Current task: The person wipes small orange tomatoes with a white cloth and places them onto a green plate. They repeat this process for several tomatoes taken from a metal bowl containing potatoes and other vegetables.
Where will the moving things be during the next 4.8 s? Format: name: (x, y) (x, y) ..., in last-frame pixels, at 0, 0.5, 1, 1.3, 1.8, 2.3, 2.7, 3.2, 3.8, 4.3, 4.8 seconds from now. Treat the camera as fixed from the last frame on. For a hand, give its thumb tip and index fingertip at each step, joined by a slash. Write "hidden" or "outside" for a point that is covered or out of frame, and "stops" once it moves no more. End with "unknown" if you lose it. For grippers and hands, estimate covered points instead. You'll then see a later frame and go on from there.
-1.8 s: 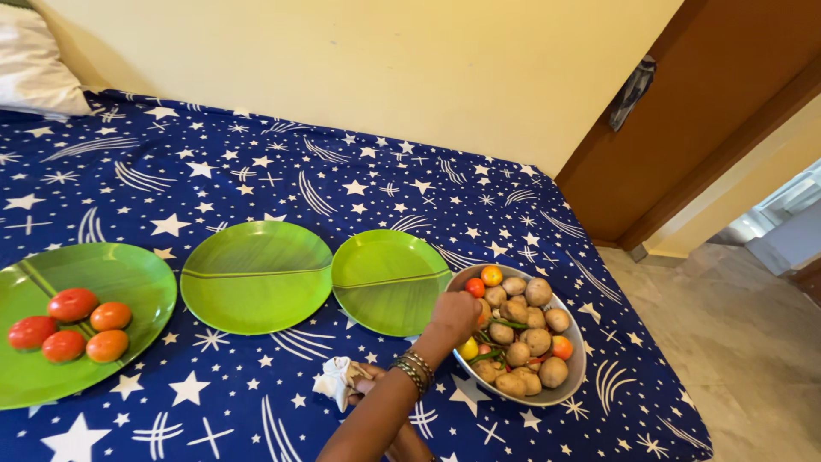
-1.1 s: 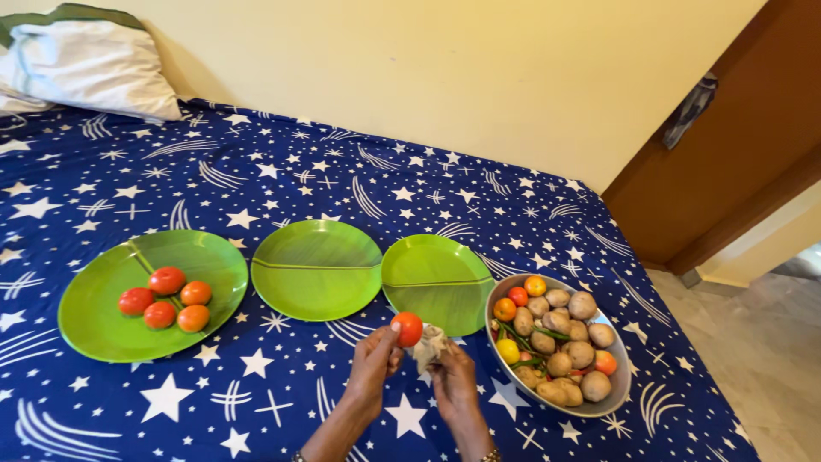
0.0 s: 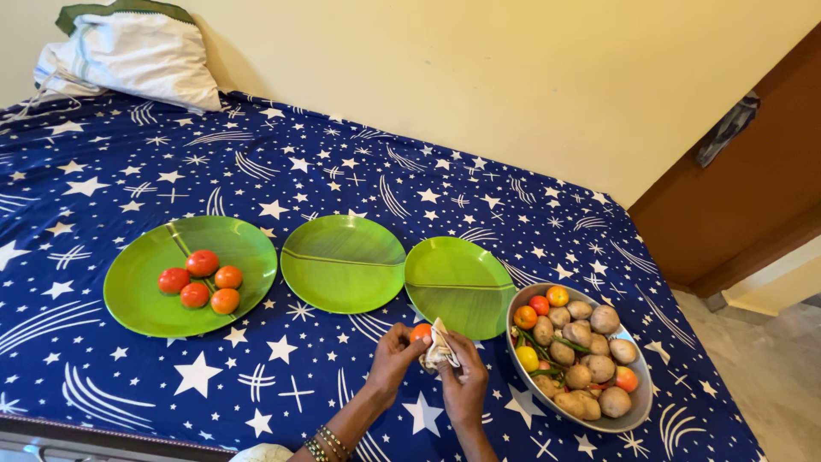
small orange-red tomato: (421, 335) (419, 336) (434, 338) stops
left hand: (427, 339)/(418, 343) (426, 338)/(418, 343) (425, 336)/(427, 337) (431, 344)/(431, 320) (440, 363)/(441, 328) (438, 363)/(438, 326) (441, 364)/(440, 326) (440, 359)/(437, 323) (437, 362)/(441, 326) (442, 355)/(437, 325) (440, 353)/(431, 320)
right hand: (437, 355)/(442, 331) (438, 360)/(442, 334) (452, 352)/(456, 332) (449, 352)/(454, 330) (451, 353)/(452, 330) (451, 351)/(451, 328) (456, 349)/(455, 330) (450, 352)/(452, 330) (445, 355)/(440, 336) (453, 346)/(453, 327) (454, 342)/(452, 323)

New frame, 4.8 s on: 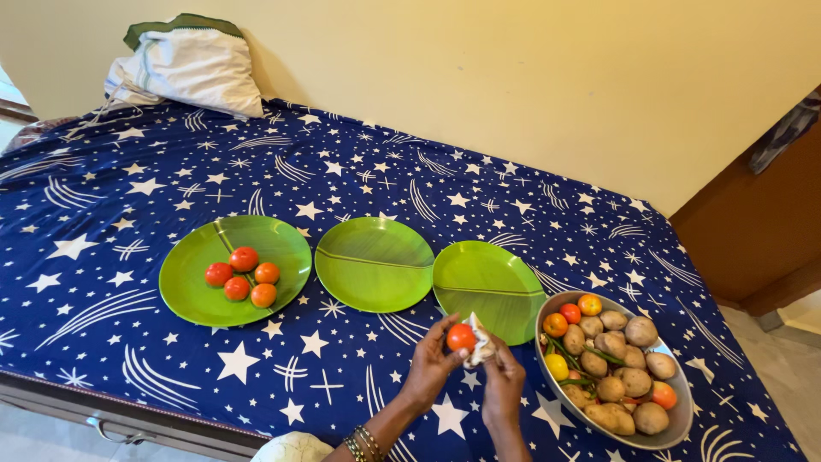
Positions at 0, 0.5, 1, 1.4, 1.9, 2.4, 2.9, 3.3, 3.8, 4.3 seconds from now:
small orange-red tomato: (460, 338) (453, 341) (444, 326) (450, 336) (450, 335) (456, 342) (444, 330) (447, 330) (458, 338) (447, 330)
white wiping cloth: (480, 341) (470, 342) (457, 342) (465, 346) (466, 345) (476, 348) (455, 344) (461, 346) (474, 346) (462, 343)
left hand: (468, 353)/(459, 320) (461, 346)/(462, 335) (441, 330)/(449, 334) (450, 340)/(448, 343) (456, 344)/(457, 329) (456, 349)/(455, 328) (450, 339)/(446, 323) (450, 335)/(447, 326) (454, 341)/(452, 328) (454, 345)/(447, 325)
right hand: (482, 344)/(481, 325) (472, 354)/(471, 335) (460, 355)/(460, 335) (471, 352)/(474, 334) (467, 357)/(468, 338) (477, 351)/(479, 332) (457, 359)/(457, 338) (467, 356)/(468, 334) (478, 351)/(478, 326) (466, 357)/(467, 334)

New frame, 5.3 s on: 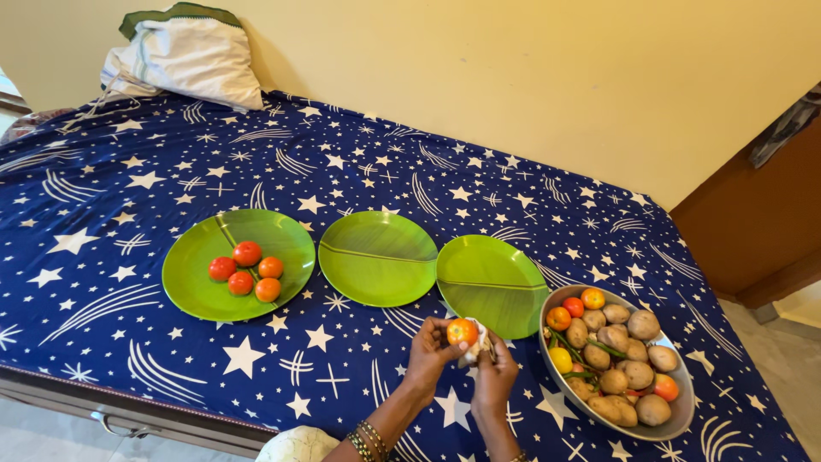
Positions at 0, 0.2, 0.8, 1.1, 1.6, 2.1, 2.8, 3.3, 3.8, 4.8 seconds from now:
small orange-red tomato: (462, 332) (451, 325) (453, 330) (448, 325) (445, 324) (455, 330) stops
white wiping cloth: (478, 343) (467, 342) (468, 339) (465, 336) (460, 335) (468, 352) (474, 346) stops
left hand: (467, 344)/(455, 326) (465, 337)/(449, 323) (450, 327)/(443, 324) (451, 327)/(456, 321) (450, 330)/(446, 325) (455, 333)/(448, 322) (462, 339)/(456, 322) stops
right hand: (479, 342)/(480, 324) (471, 349)/(475, 325) (472, 346)/(472, 325) (470, 345)/(468, 324) (465, 355)/(459, 330) (470, 347)/(470, 327) (476, 348)/(477, 327) stops

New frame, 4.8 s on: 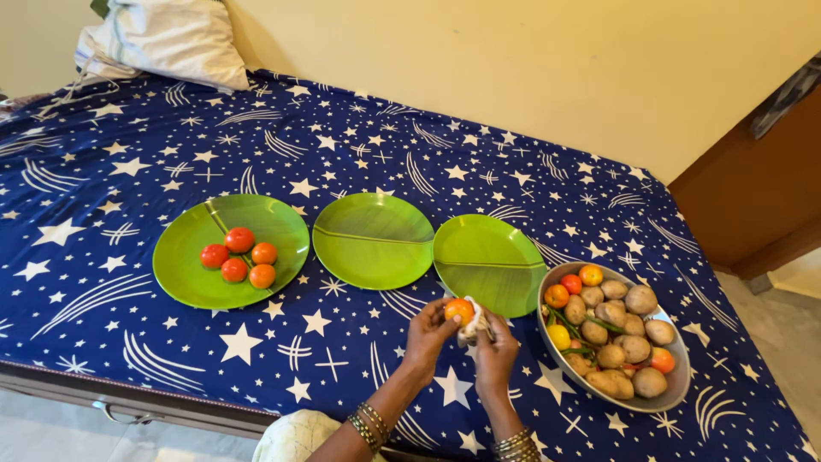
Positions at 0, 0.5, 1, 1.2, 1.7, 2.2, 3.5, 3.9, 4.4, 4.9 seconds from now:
white wiping cloth: (475, 323) (474, 323) (469, 317) (469, 313) (471, 316) (476, 322) (470, 316) (481, 318) (463, 309) (476, 311)
right hand: (477, 323)/(478, 304) (477, 322)/(479, 303) (471, 325)/(472, 302) (472, 322)/(472, 300) (474, 323)/(479, 300) (471, 324)/(479, 300) (472, 323)/(470, 303) (485, 317)/(477, 304) (461, 327)/(460, 303) (475, 320)/(475, 304)

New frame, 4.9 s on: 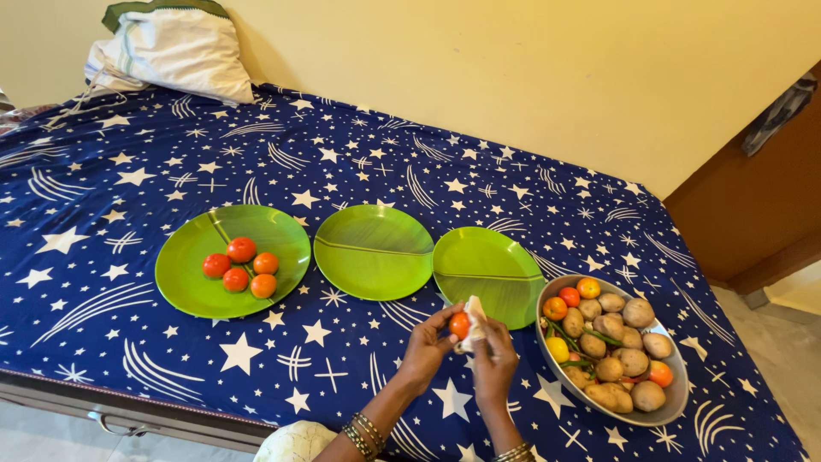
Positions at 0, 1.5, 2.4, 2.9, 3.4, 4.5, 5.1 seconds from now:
small orange-red tomato: (459, 325) (449, 323) (452, 321) (440, 317) (441, 324) (441, 317) (437, 315)
left hand: (461, 339)/(464, 304) (458, 333)/(453, 311) (443, 317)/(455, 323) (424, 310)/(446, 316) (427, 314)/(448, 323) (424, 308)/(445, 311) (419, 306)/(444, 313)

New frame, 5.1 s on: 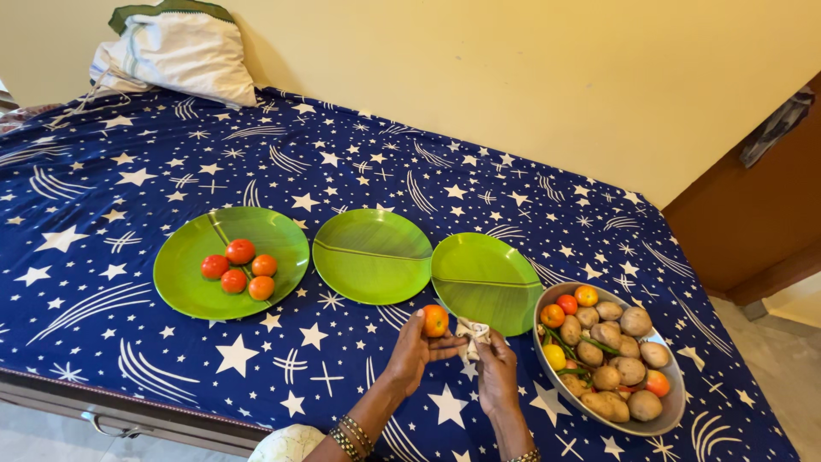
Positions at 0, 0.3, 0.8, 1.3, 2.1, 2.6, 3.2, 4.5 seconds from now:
small orange-red tomato: (435, 321) (444, 325) (449, 325) (446, 322) (455, 338) (459, 337) (465, 339) (451, 326)
left hand: (418, 311)/(442, 319) (439, 319)/(446, 317) (459, 341)/(452, 316) (454, 341)/(450, 313) (462, 359)/(455, 319) (462, 356)/(460, 323) (467, 358)/(466, 323) (455, 337)/(449, 310)
right hand: (479, 338)/(472, 325) (483, 339)/(478, 324) (468, 343)/(468, 325) (463, 351)/(459, 333) (476, 342)/(475, 324) (475, 341)/(476, 321) (477, 344)/(480, 323) (471, 347)/(469, 327)

